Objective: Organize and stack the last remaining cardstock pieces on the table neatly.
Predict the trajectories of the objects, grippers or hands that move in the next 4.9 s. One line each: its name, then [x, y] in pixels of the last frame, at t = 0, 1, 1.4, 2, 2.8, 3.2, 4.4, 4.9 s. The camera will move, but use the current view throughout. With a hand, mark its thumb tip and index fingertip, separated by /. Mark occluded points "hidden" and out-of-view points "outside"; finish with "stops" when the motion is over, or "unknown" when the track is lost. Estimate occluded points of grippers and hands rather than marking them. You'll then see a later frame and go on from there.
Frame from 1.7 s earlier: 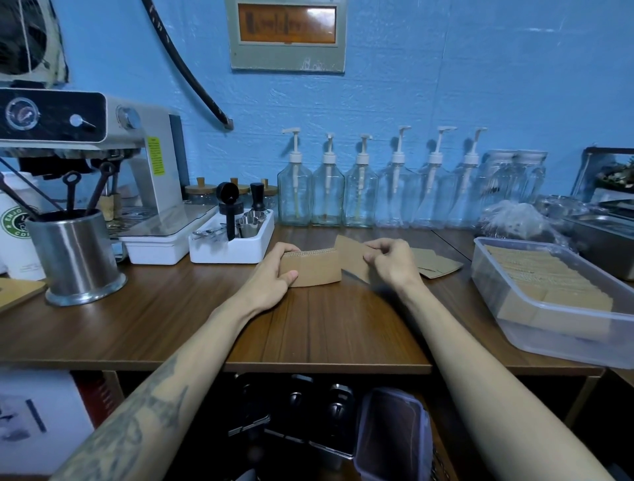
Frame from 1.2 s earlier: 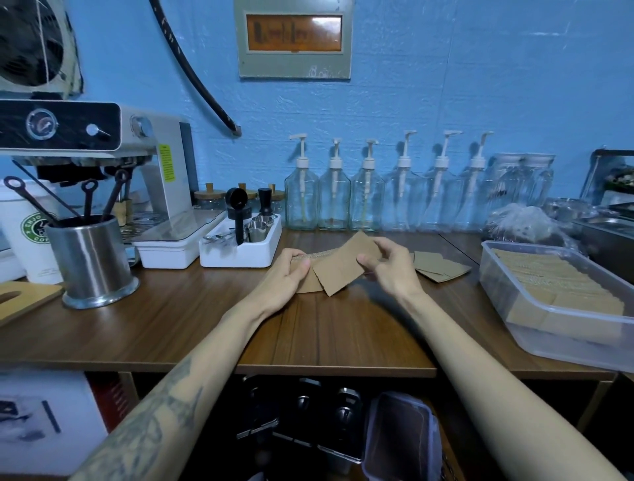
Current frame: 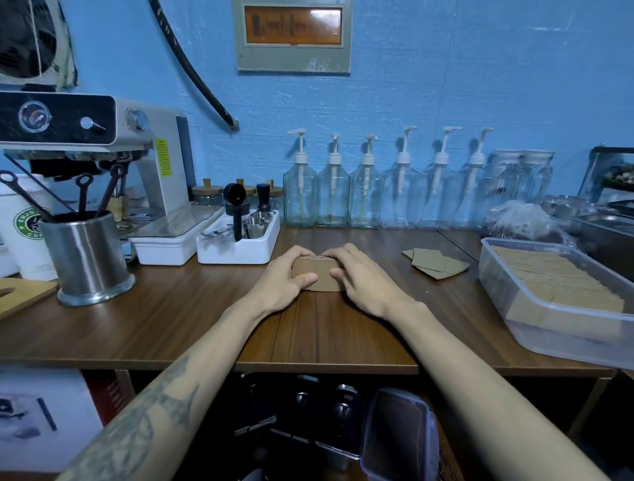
stack of brown cardstock sleeves: [319, 274] [365, 261] [354, 262] stops
brown cardstock sleeve: [428, 259] [418, 254] [412, 258] [408, 237] hidden hidden hidden hidden
brown cardstock sleeve: [448, 265] [448, 265] [448, 265] [448, 265] [448, 265] [448, 265] [414, 247] [401, 239]
left hand: [315, 274]/[315, 259] [353, 261]/[350, 246] [342, 263]/[340, 248] [341, 268]/[342, 241] [347, 271]/[342, 244] [347, 264]/[345, 249] [342, 263]/[340, 249] [342, 261]/[339, 249]
right hand: [332, 269]/[324, 255] [410, 264]/[421, 264] [412, 274]/[412, 253] [416, 240]/[417, 235] [368, 266]/[376, 227] [366, 266]/[365, 240] [405, 264]/[423, 231] [399, 241]/[399, 243]

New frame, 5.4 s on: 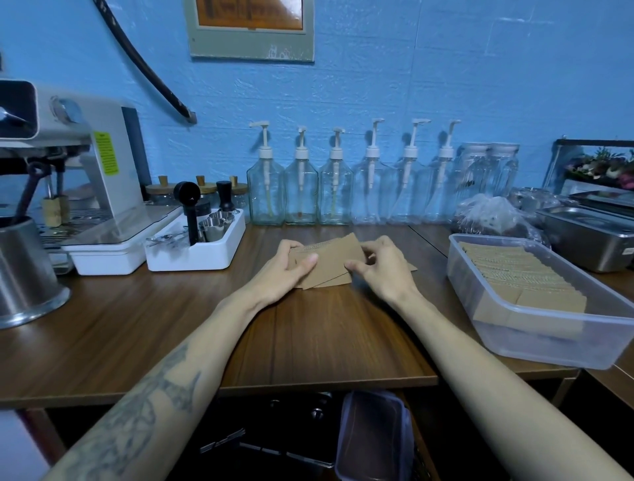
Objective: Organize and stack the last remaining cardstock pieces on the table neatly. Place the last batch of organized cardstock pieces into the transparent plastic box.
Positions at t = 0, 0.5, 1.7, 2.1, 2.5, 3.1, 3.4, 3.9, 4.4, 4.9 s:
stack of brown cardstock sleeves: [319, 267] [319, 266] [324, 264] [323, 264] [325, 267] [318, 266] [318, 266] [322, 269] [443, 232] [553, 262]
brown cardstock sleeve: [409, 267] [409, 267] [371, 249] [363, 225] [330, 259] hidden hidden hidden hidden hidden
left hand: [315, 255]/[306, 249] [314, 272]/[311, 250] [311, 273]/[312, 249] [307, 259]/[311, 246] [318, 259]/[314, 247] [314, 269]/[306, 250] [314, 268]/[305, 253] [323, 281]/[308, 249] [438, 268]/[414, 239] [487, 277]/[488, 261]
right hand: [346, 261]/[352, 249] [333, 266]/[331, 241] [378, 262]/[382, 241] [367, 237]/[390, 201] [339, 262]/[353, 246] [329, 259]/[323, 240] [326, 261]/[321, 243] [334, 269]/[332, 250] [466, 237]/[460, 210] [581, 270]/[573, 244]

